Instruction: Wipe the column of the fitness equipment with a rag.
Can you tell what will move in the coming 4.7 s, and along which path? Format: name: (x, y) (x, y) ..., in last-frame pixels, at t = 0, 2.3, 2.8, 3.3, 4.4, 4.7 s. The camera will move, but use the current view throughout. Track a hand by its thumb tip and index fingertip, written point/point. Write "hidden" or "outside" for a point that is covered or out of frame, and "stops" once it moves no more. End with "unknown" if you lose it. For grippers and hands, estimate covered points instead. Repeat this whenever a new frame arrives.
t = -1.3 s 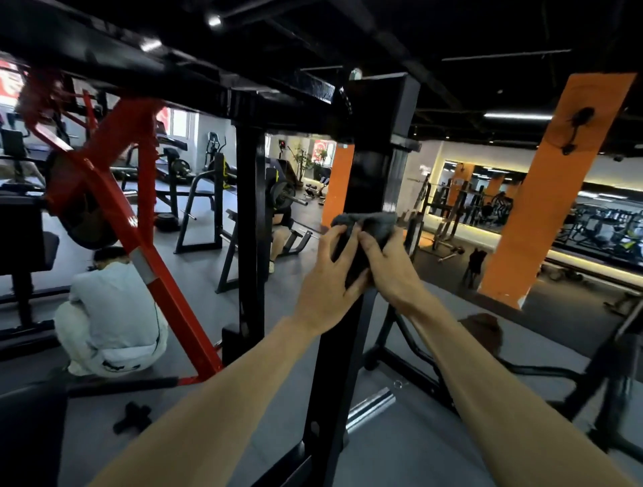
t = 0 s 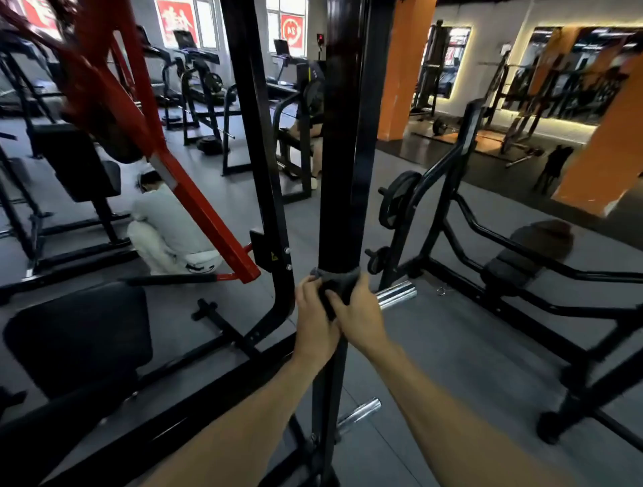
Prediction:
dark gray rag: (337, 284) hidden hidden (368, 177) (392, 313) (391, 189)

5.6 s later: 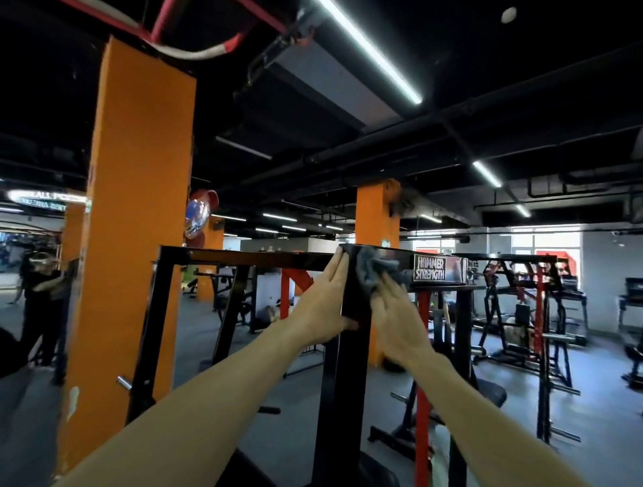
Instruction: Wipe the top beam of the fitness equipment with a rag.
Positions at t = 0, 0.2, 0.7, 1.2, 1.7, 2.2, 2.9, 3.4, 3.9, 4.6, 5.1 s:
dark gray rag: (374, 268) (374, 270) (371, 279) (346, 290) (357, 272) (385, 274) (408, 274) (409, 279) (415, 270) (412, 276) (413, 279)
left hand: (359, 325)/(346, 245) (371, 328)/(342, 251) (362, 321)/(340, 253) (353, 326)/(329, 277) (358, 325)/(337, 251) (373, 312)/(376, 241) (372, 298)/(382, 242) (375, 286)/(380, 243) (373, 289)/(379, 242) (377, 291)/(372, 246) (390, 288)/(383, 240)
right hand: (381, 295)/(372, 279) (375, 288)/(366, 300) (376, 275)/(370, 276) (335, 271)/(351, 269) (361, 273)/(362, 264) (384, 294)/(378, 288) (401, 300)/(412, 280) (385, 299)/(396, 273) (404, 302)/(408, 266) (408, 298)/(404, 275) (408, 306)/(402, 287)

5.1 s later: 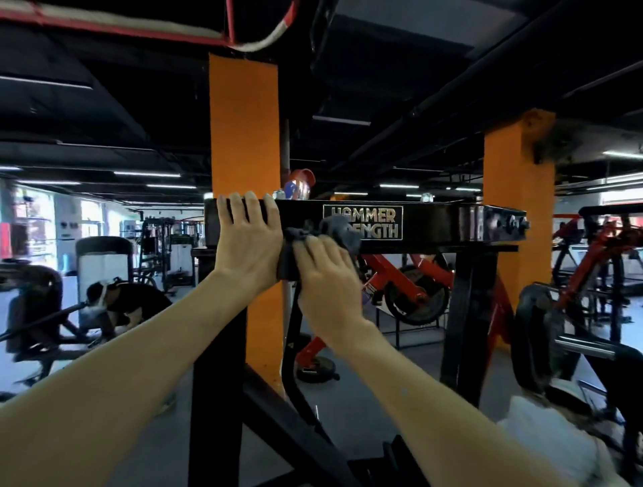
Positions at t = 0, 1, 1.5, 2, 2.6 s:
dark gray rag: (321, 237) (351, 221) (345, 213) (411, 217) (430, 232)
left hand: (291, 251)/(263, 191) (320, 253)/(298, 197) (324, 254)/(298, 198) (364, 272)/(354, 184) (404, 263)/(394, 198)
right hand: (309, 272)/(305, 248) (344, 245)/(347, 213) (324, 246)/(324, 212) (384, 242)/(396, 209) (412, 255)/(415, 241)

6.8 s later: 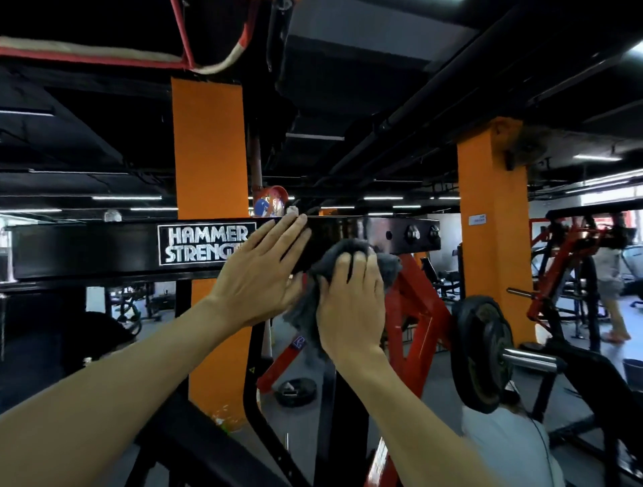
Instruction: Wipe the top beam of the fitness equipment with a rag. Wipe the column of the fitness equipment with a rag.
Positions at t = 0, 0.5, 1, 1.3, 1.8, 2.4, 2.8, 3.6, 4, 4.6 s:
dark gray rag: (340, 271) (347, 302) (354, 333) (351, 287) (349, 391) (356, 363) (337, 483) (338, 370) (353, 352) (333, 467)

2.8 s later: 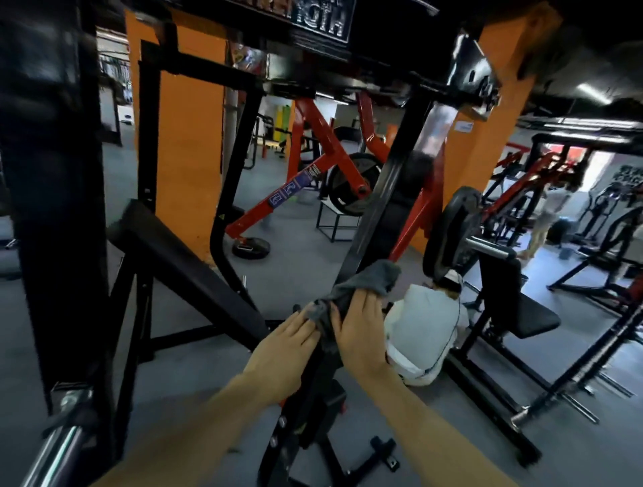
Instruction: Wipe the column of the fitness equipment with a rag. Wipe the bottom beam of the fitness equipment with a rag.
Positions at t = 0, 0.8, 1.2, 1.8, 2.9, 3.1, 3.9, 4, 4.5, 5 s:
dark gray rag: (354, 293) (387, 203) (400, 192) (349, 283) (298, 412) (296, 431) (282, 404) (279, 409) (271, 430) (265, 438)
left hand: (301, 355)/(321, 319) (382, 263)/(353, 211) (369, 283)/(349, 235) (338, 363)/(319, 314) (275, 477)/(260, 430) outside/(268, 439) outside/(254, 466) outside/(252, 471) outside outside/(250, 484)
right hand: (333, 301)/(359, 284) (386, 232)/(387, 169) (403, 170)/(387, 168) (368, 293)/(359, 272) (302, 392)/(304, 387) (295, 412)/(296, 409) (286, 419)/(286, 404) (288, 420)/(291, 417) (273, 459)/(279, 456) (272, 468)/(265, 455)

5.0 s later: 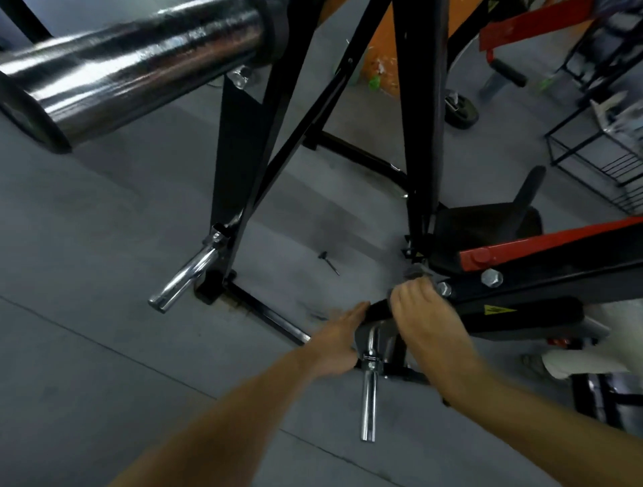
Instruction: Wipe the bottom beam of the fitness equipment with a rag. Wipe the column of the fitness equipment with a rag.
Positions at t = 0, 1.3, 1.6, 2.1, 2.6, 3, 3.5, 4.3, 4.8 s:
dark gray rag: (416, 275) (378, 310) (389, 323) (386, 334) (404, 324) (399, 333) (386, 346) (387, 342) (343, 386)
left hand: (348, 349)/(360, 302) (355, 334)/(373, 316) (350, 316)/(367, 325) (361, 309)/(376, 316) (377, 340)/(399, 323) (379, 340)/(410, 337) (378, 363)/(415, 357) (380, 362)/(411, 350) (341, 375)/(346, 372)
right hand: (406, 312)/(400, 291) (358, 333)/(382, 307) (353, 323)/(392, 310) (355, 326)/(392, 327) (367, 311)/(397, 322) (363, 313)/(398, 327) (344, 325)/(385, 338) (349, 337)/(389, 339) (344, 388)/(350, 362)

